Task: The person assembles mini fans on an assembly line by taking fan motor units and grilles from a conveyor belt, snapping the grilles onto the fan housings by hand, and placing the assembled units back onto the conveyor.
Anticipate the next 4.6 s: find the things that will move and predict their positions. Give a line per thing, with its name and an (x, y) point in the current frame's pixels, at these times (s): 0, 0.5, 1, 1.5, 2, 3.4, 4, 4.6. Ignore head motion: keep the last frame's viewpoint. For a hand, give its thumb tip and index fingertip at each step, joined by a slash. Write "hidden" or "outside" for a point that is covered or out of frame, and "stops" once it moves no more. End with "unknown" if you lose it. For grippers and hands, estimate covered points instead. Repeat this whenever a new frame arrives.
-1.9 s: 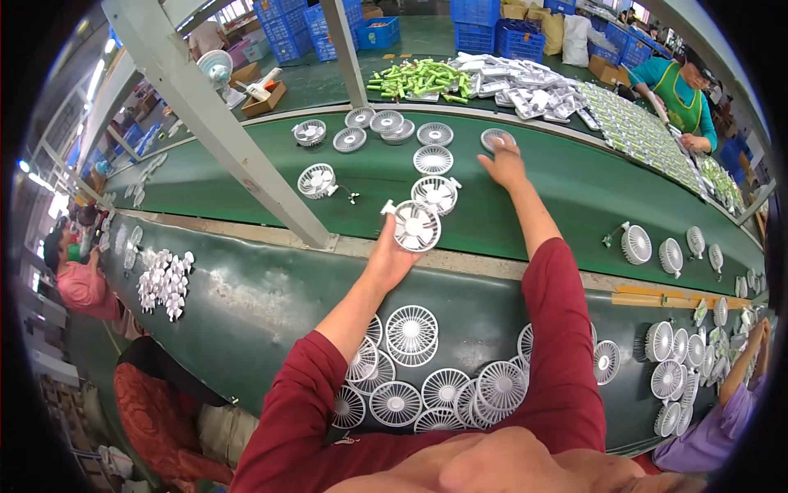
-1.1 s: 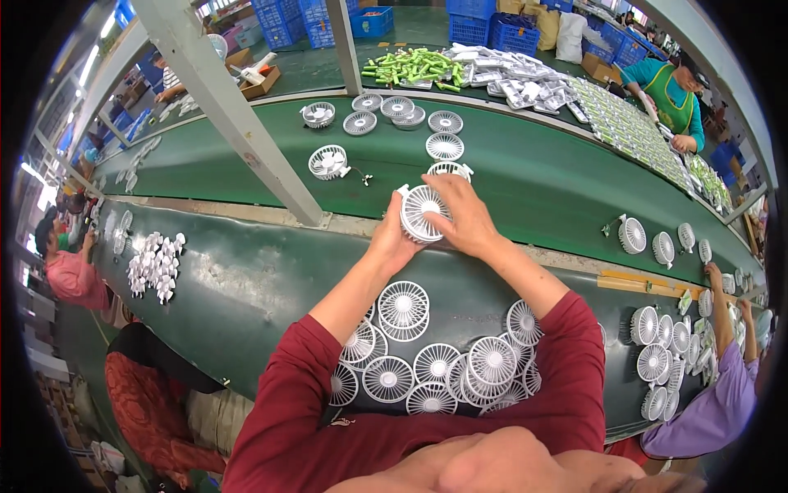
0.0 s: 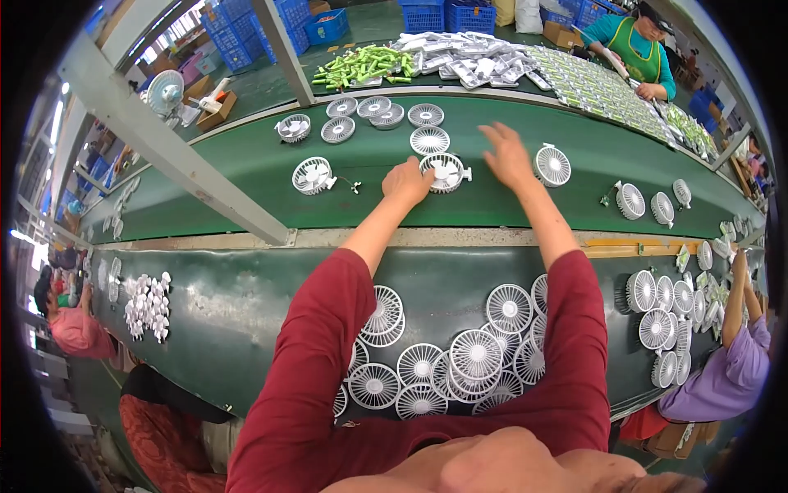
white fan motor housing: (442, 173) (394, 194) (386, 216) (358, 250) (404, 211) (587, 183) stops
white round fan grille: (430, 141) (445, 139) (392, 207) (360, 258) (406, 217) (590, 181) stops
white fan motor housing: (311, 175) (311, 175) (311, 175) (311, 175) (311, 175) (402, 172) (383, 193) (354, 199)
white round fan grille: (374, 107) (374, 107) (374, 107) (374, 107) (374, 107) (374, 107) (479, 116) (418, 228)
white round fan grille: (388, 117) (388, 117) (388, 117) (388, 117) (388, 117) (388, 117) (481, 124) (413, 253)
white round fan grille: (426, 115) (426, 115) (426, 115) (426, 115) (426, 115) (426, 115) (519, 130) (451, 238)
left hand: (429, 168)/(414, 173) (392, 214)/(392, 192) (352, 194)/(394, 190) (334, 219)/(354, 197) (394, 209)/(379, 182) (384, 178)/(377, 169) (367, 188)/(369, 178) (342, 194)/(344, 186)
right hand: (484, 154)/(481, 127) (442, 152)/(453, 143) (401, 198)/(402, 162) (372, 271)/(379, 197) (407, 204)/(413, 177) (495, 146)/(506, 114) (504, 139)/(500, 121) (452, 187)/(446, 179)

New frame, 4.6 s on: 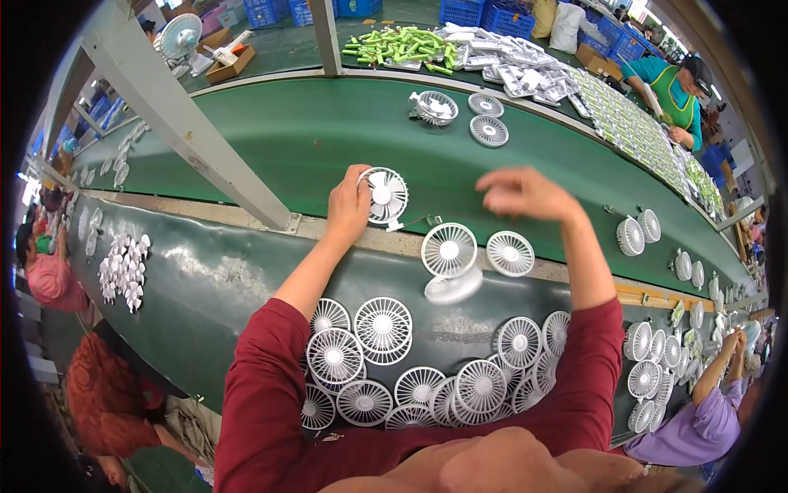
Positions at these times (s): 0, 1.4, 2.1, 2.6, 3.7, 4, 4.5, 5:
white fan motor housing: (383, 195) (384, 197) (278, 265) (276, 286) (320, 358) (315, 366) (482, 316) (581, 270)
white round fan grille: (448, 249) (448, 249) (448, 249) (457, 242) (348, 341) (337, 352) (488, 307) (585, 265)
white fan motor housing: (435, 107) (467, 118) (403, 229) (414, 241) hidden hidden (400, 255) (393, 255)
white round fan grille: (453, 285) (453, 285) (453, 285) (453, 285) (453, 285) (453, 285) (453, 285) (480, 251)
left hand: (362, 181)/(365, 171) (381, 179)/(383, 168) (303, 238)/(304, 223) (294, 233)/(319, 216) (341, 263)/(367, 250) (340, 290)/(350, 267) (387, 272)/(366, 273) (375, 229)/(367, 223)
right hand: (490, 203)/(481, 191) (454, 133)/(466, 116) (396, 266)/(402, 220) (458, 240)/(464, 208) (365, 328)/(385, 251) (369, 302)/(377, 249) (511, 222)/(530, 193) (478, 243)/(483, 230)

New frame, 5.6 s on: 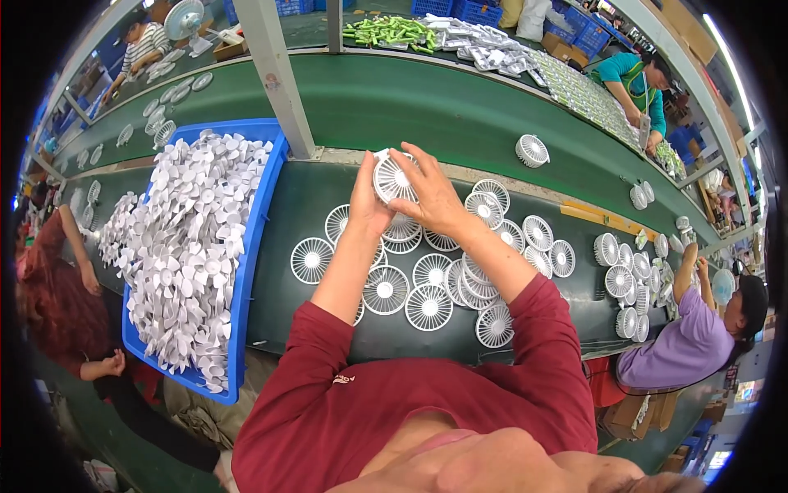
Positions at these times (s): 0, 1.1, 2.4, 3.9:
white fan motor housing: (393, 180) (520, 151) (604, 228) (604, 228)
white round fan grille: (398, 177) (527, 151) (606, 226) (606, 226)
left hand: (366, 153)/(387, 150) (393, 199)/(393, 183) (365, 245)/(360, 216) (331, 225)/(330, 216)
right hand: (389, 201)/(393, 154) (488, 191)/(511, 161) (459, 287)/(469, 252) (526, 232)/(538, 229)

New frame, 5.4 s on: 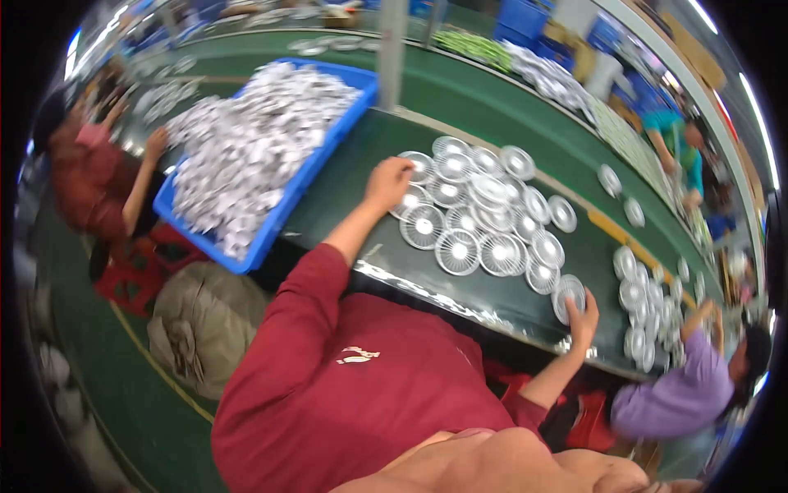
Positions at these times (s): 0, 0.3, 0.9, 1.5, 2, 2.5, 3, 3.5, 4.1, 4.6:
white round fan grille: (568, 298) (574, 296) (532, 204) hidden hidden hidden hidden hidden hidden hidden
white round fan grille: (517, 163) (517, 163) (517, 163) (517, 163) (516, 164) (512, 161) (537, 194) stops
left hand: (404, 171)/(406, 166) (408, 173)/(412, 171) (409, 176)/(410, 172) (407, 181)/(410, 175) (403, 177)/(407, 173) (397, 179)/(401, 176) (394, 171)/(398, 167) (505, 288)/(516, 283) (499, 295)/(510, 291) (508, 298)/(517, 292)
right hand: (565, 297)/(584, 288) (575, 295)/(585, 289) (522, 223)/(526, 201) (537, 199)/(545, 177) (517, 170)/(533, 158) (511, 177)/(515, 157) (551, 201)/(566, 188) (548, 211)/(560, 205) (561, 206)/(565, 208) (566, 218)/(577, 215)

